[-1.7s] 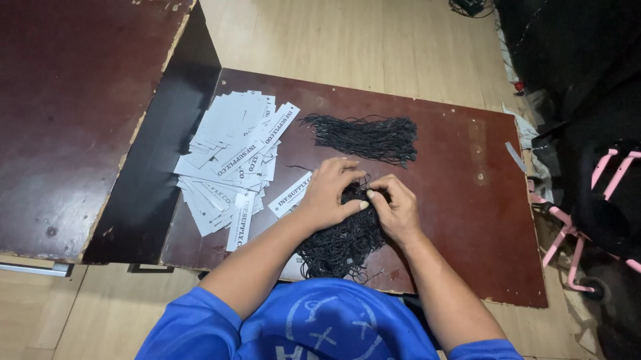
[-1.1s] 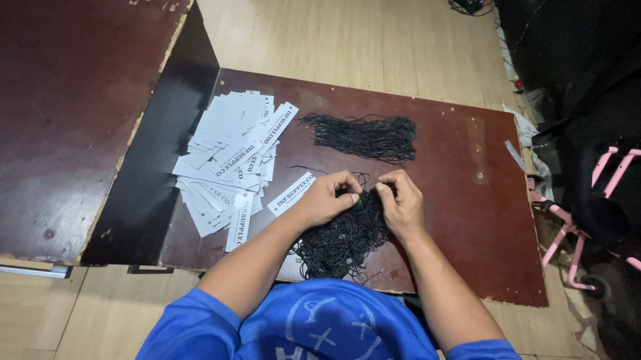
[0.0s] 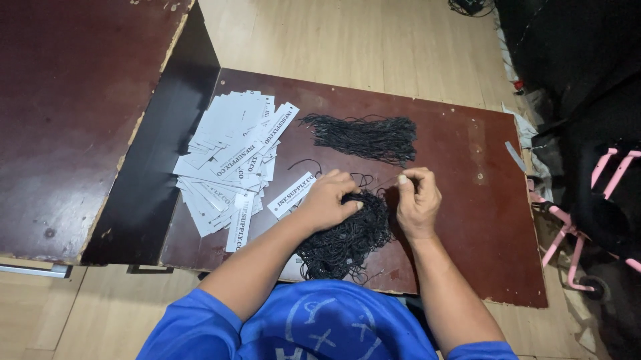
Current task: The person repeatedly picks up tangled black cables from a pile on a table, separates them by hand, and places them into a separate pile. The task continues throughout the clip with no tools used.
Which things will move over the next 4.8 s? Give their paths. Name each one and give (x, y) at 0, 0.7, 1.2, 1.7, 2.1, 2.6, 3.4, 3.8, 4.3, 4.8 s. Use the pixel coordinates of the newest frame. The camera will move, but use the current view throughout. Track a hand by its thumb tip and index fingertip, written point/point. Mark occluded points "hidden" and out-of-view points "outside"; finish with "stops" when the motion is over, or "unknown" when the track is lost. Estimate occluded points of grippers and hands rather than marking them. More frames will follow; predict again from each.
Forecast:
left hand: (360, 205)/(357, 196) (356, 193)/(358, 189) (357, 193)/(358, 188) (355, 196)/(355, 190) (358, 199)/(357, 197) (353, 190)/(355, 185) (358, 207)/(360, 205) (354, 193)/(358, 188) (334, 168)/(339, 162) (361, 198)/(363, 191)
right hand: (404, 174)/(404, 175) (395, 177)/(395, 176) (403, 174)/(403, 174) (405, 173)/(405, 173) (405, 174)/(404, 173) (405, 173)/(407, 172) (420, 169)/(420, 169) (415, 170)/(415, 170) (417, 169)/(418, 169) (403, 174)/(403, 175)

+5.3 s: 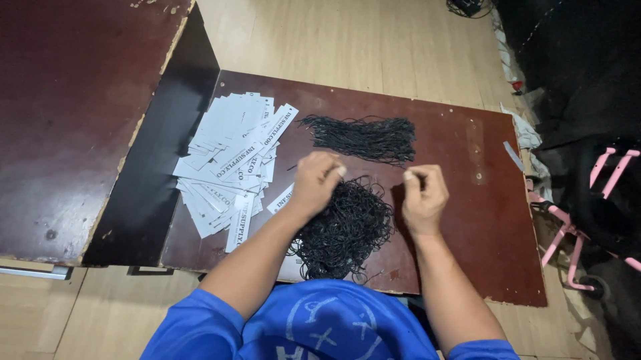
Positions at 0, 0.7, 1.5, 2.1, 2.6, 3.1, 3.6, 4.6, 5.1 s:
thin black cable: (373, 171) (359, 167) (363, 166) (363, 163) hidden hidden hidden hidden hidden
left hand: (345, 170)/(343, 173) (317, 163)/(311, 162) (322, 169)/(323, 156) (331, 172)/(322, 151) (336, 172)/(323, 149) (336, 172)/(323, 146) (355, 193)/(351, 180) (356, 193)/(356, 192) (357, 191)/(358, 191)
right hand: (408, 172)/(407, 174) (405, 176)/(406, 173) (405, 184)/(401, 179) (401, 182)/(403, 174) (398, 183)/(404, 169) (398, 183)/(404, 169) (391, 181)/(390, 170) (381, 182)/(377, 173) (366, 193)/(367, 191)

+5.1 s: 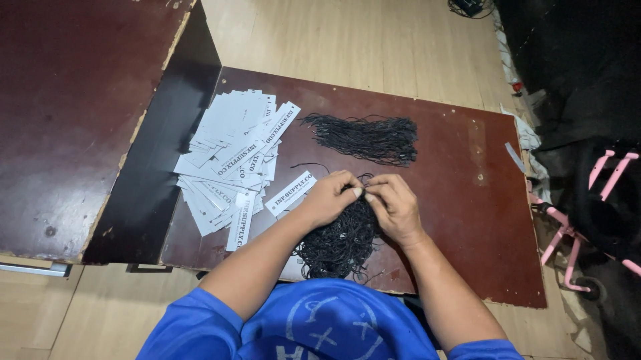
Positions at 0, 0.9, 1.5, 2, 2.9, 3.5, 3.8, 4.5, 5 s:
thin black cable: (364, 187) (373, 186) (374, 183) (364, 193) (362, 194) (375, 188) (372, 185) (380, 180) (377, 178)
right hand: (367, 192)/(368, 191) (395, 178)/(390, 180) (396, 179)/(391, 180) (369, 192)/(367, 195) (363, 196)/(365, 193) (392, 180)/(392, 183) (389, 182)/(390, 183) (406, 174)/(406, 178) (399, 176)/(399, 179)

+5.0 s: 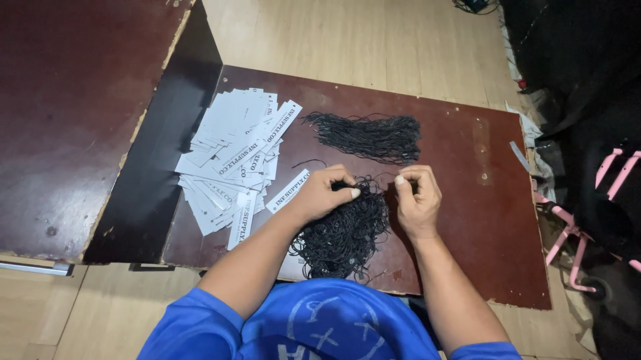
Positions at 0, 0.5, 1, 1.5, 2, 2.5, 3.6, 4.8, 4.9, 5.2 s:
left hand: (356, 193)/(354, 188) (356, 190)/(356, 187) (356, 192)/(356, 187) (355, 188)/(355, 186) (354, 190)/(356, 186) (354, 189)/(354, 185) (352, 182)/(349, 178) (345, 172)/(341, 177) stops
right hand: (400, 175)/(401, 178) (395, 177)/(396, 181) (398, 175)/(399, 179) (399, 175)/(400, 179) (388, 179)/(389, 182) (397, 176)/(399, 180) (402, 174)/(403, 179) (397, 178)/(397, 179) (395, 179)/(395, 180) (386, 184)/(386, 186)

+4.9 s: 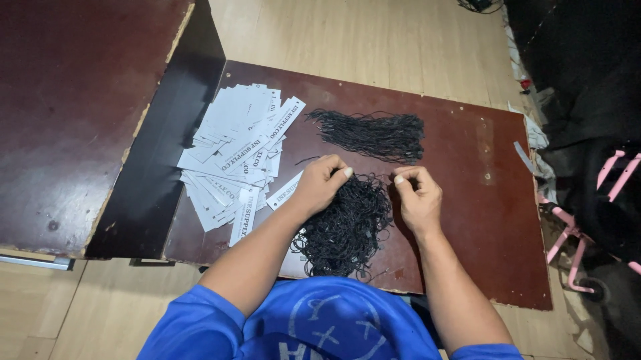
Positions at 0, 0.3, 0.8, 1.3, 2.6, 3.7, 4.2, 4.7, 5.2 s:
thin black cable: (376, 175) (371, 176) (373, 177) (377, 180) (359, 178) (359, 180) (360, 177) stops
right hand: (399, 178)/(399, 179) (389, 183)/(390, 185) (396, 188)/(397, 192) (397, 189)/(399, 192) (360, 184)/(360, 183) (362, 188)/(362, 189) (366, 185)/(366, 187) (364, 185)/(365, 181) (380, 180)/(375, 177)

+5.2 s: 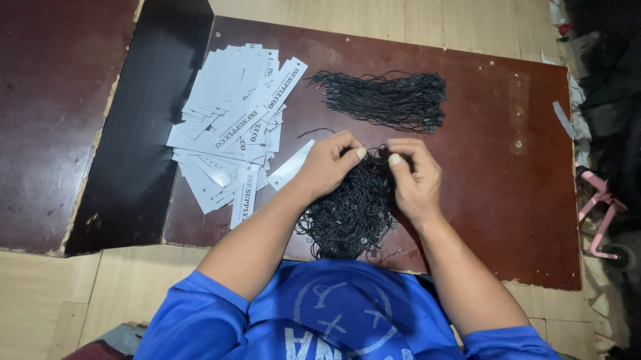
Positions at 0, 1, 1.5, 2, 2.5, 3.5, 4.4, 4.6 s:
thin black cable: (377, 149) (384, 152) (400, 149) (404, 146) (402, 144) (408, 145) stops
right hand: (394, 154)/(389, 151) (405, 165)/(404, 158) (437, 143)/(440, 137) (441, 140)/(442, 130) (440, 140)/(446, 136) (447, 138)/(451, 139) (455, 135)/(459, 137) (459, 134)/(463, 137)

